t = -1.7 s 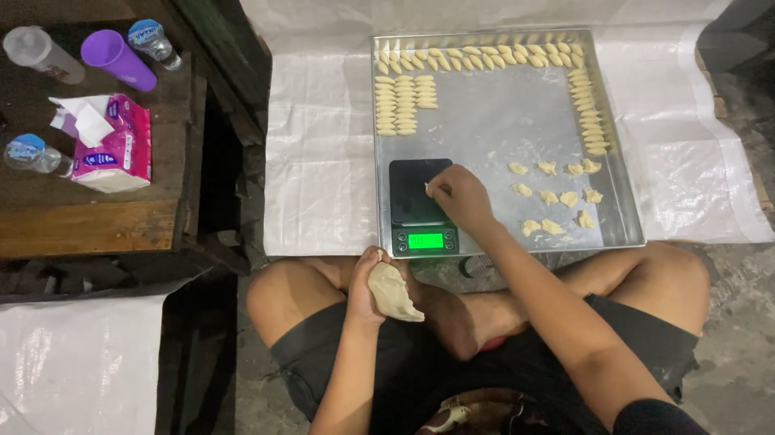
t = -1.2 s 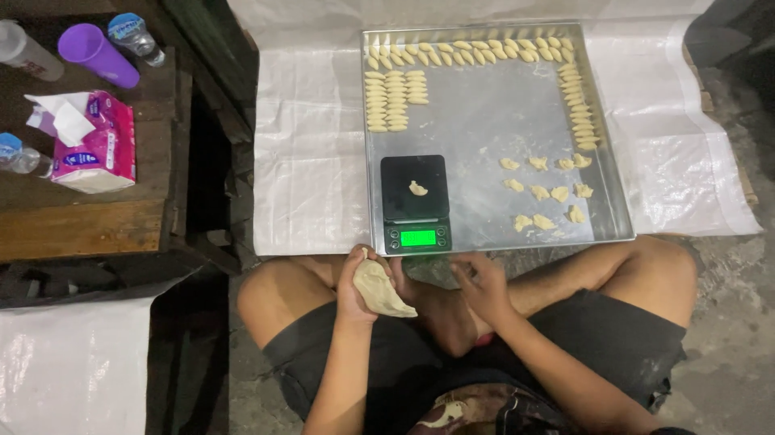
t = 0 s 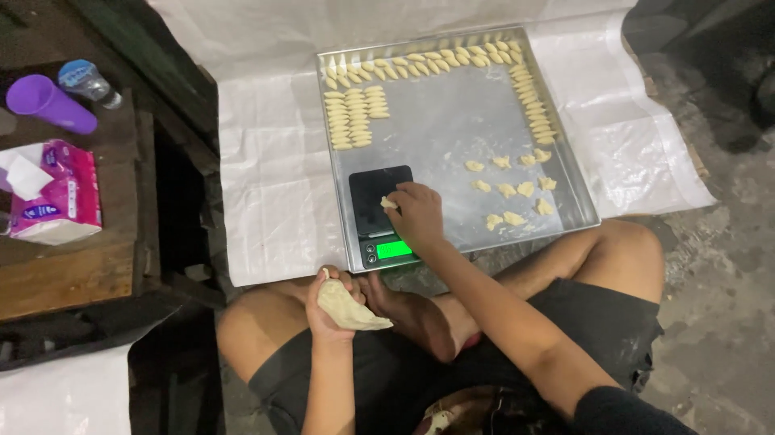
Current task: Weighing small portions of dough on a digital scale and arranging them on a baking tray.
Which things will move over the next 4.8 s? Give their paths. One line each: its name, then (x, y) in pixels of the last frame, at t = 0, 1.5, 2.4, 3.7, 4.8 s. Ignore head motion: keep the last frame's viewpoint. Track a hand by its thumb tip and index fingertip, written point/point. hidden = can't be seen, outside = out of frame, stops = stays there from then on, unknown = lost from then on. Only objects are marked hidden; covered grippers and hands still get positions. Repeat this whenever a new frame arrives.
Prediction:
large lump of dough: (348, 307) (355, 285) (311, 293) (331, 286) (323, 294)
small dough piece: (389, 203) (453, 168) stops
small dough piece: hidden hidden (411, 258) (373, 197) (451, 196)
left hand: (319, 276)/(333, 276) (290, 274)/(337, 265) (271, 273)/(288, 273) (289, 272)/(313, 263) (287, 275)/(309, 267)
right hand: (386, 211)/(390, 200) (380, 308)/(381, 282) (418, 266)/(410, 252) (356, 308)/(358, 284) (455, 204)/(456, 190)

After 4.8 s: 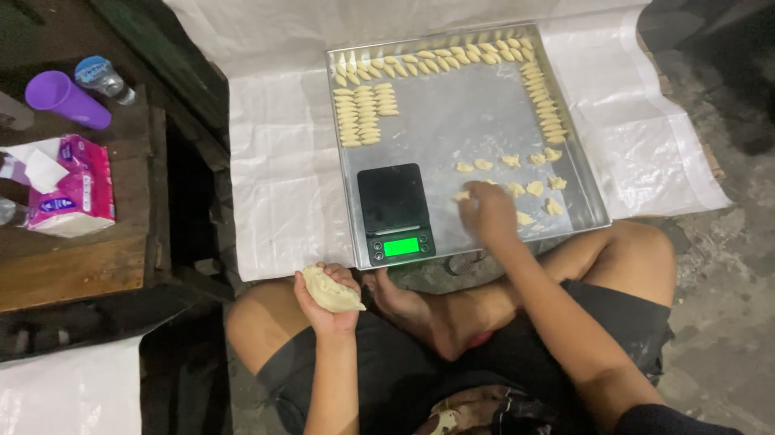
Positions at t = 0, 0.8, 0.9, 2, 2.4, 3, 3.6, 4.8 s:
large lump of dough: (331, 291) (335, 290) (336, 290) (382, 276) (400, 291) (403, 290) (353, 280) (345, 283)
small dough piece: hidden hidden hidden hidden hidden hidden (452, 228) (396, 204)
left hand: (296, 272)/(318, 265) (301, 270)/(323, 264) (301, 270)/(324, 263) (344, 271)/(346, 252) (438, 314)/(389, 250) (420, 290)/(399, 275) (371, 273)/(349, 268) (301, 276)/(323, 250)
right hand: (465, 203)/(466, 190) (460, 191)/(473, 188) (462, 187)/(471, 186) (405, 283)/(407, 265) (413, 294)/(408, 284) (411, 293)/(412, 275) (453, 244)/(453, 224) (471, 293)/(474, 284)

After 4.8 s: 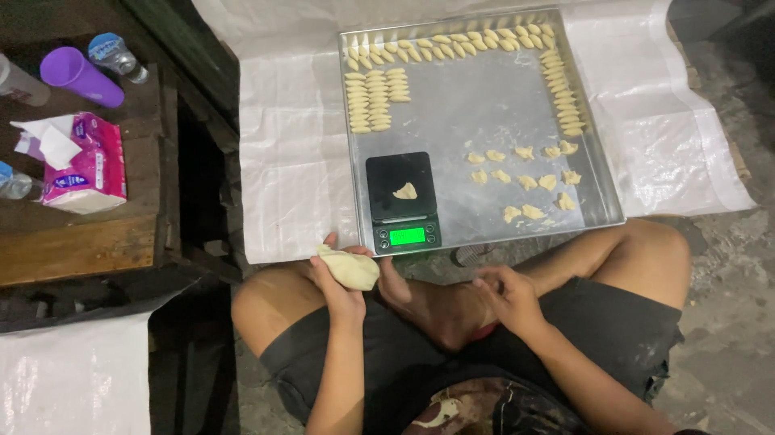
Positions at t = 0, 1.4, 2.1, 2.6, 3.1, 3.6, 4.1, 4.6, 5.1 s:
large lump of dough: (350, 268) (373, 277) (402, 298) (390, 285) (378, 280) (401, 298) (397, 297) (391, 291) (400, 292)
small dough piece: (404, 191) (411, 228) (396, 253) hidden hidden hidden (415, 192) (413, 180) (413, 180)
left hand: (306, 259)/(329, 235) (335, 248)/(369, 228) (404, 262)/(413, 245) (373, 247)/(383, 249) (364, 245)/(374, 249) (402, 259)/(406, 253) (387, 260)/(400, 244) (373, 257)/(404, 252) (385, 258)/(402, 253)
right hand: (476, 283)/(480, 275) (405, 237)/(412, 229) (403, 253)/(404, 246) (421, 235)/(419, 235) (381, 283)/(396, 266) (401, 261)/(396, 254) (419, 188)/(413, 182) (376, 336)/(378, 274) (382, 307)/(387, 277)

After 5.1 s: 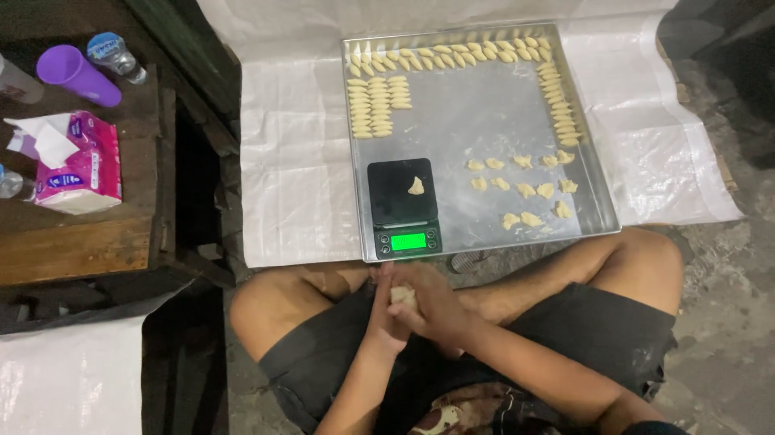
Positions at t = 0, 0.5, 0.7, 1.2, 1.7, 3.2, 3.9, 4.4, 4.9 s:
large lump of dough: (402, 297) (380, 288) (379, 289) (385, 288) (386, 290) (407, 288) (409, 299) (369, 283) (377, 286)
small dough piece: (415, 186) (416, 193) (411, 206) (411, 210) (488, 226) (493, 219) stops
small dough piece: hidden hidden hidden hidden hidden hidden hidden (428, 201) (412, 209)
left hand: (387, 264)/(403, 259) (356, 259)/(387, 254) (354, 260)/(385, 255) (362, 260)/(390, 256) (365, 259)/(392, 257) (434, 298)/(417, 275) (434, 300)/(416, 282) (370, 266)/(365, 261) (378, 266)/(375, 263)
right hand: (385, 312)/(390, 282) (412, 200)/(420, 189) (407, 212)/(412, 197) (408, 212)/(412, 206) (493, 226)/(488, 223) (433, 299)/(426, 288) (439, 304)/(434, 297) (435, 194)/(433, 177) (420, 213)/(420, 200)

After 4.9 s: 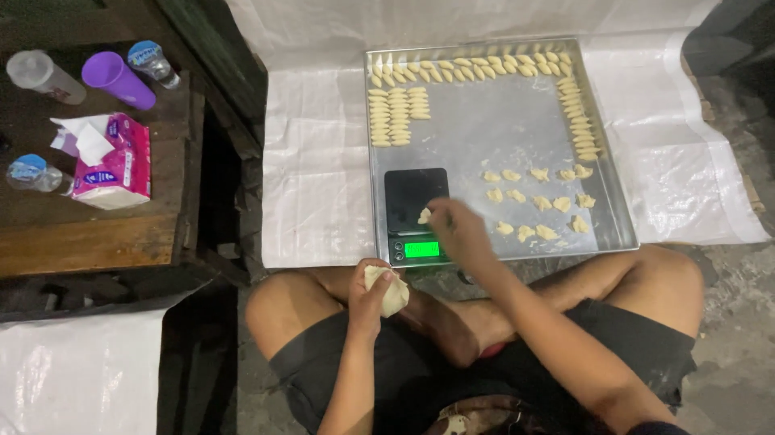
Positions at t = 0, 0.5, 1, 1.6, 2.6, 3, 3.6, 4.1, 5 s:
large lump of dough: (387, 290) (402, 295) (404, 292) (364, 285) (396, 293) (393, 290) (398, 291) (389, 289) (389, 289)
small dough piece: (425, 215) (428, 214) (428, 214) (422, 217) (428, 215) (428, 215) (426, 216) (428, 214) (481, 174)
left hand: (389, 271)/(386, 267) (424, 290)/(411, 282) (415, 278)/(401, 273) (352, 262)/(352, 264) (401, 273)/(393, 272) (393, 268)/(387, 268) (391, 269)/(387, 270) (388, 267)/(383, 269) (378, 265)/(374, 267)
right hand: (433, 219)/(433, 207) (419, 307)/(423, 293) (436, 305)/(434, 302) (423, 212)/(434, 206) (415, 303)/(419, 299) (430, 293)/(431, 291) (432, 216)/(435, 214) (404, 307)/(404, 285) (481, 180)/(482, 172)

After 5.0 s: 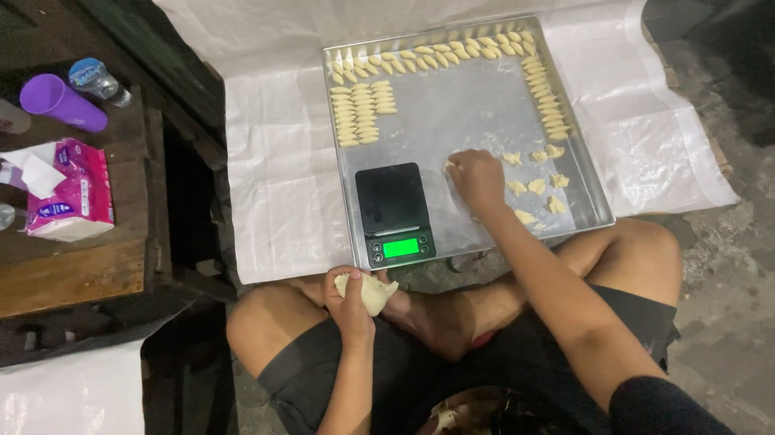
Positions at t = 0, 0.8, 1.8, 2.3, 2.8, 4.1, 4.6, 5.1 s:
large lump of dough: (368, 291) (365, 291) (355, 291) stops
small dough piece: hidden hidden (415, 215) (399, 202) (399, 202) (402, 206) (448, 190) (452, 193)
left hand: (354, 268)/(351, 271) (355, 268)/(352, 271) (334, 267)/(334, 272) stops
right hand: (452, 170)/(452, 162) (383, 305)/(380, 279) (416, 201)/(419, 207) (395, 260)/(396, 255) (380, 307)/(380, 293) (404, 210)/(404, 203) (452, 195)/(451, 187) (428, 223)/(427, 217)

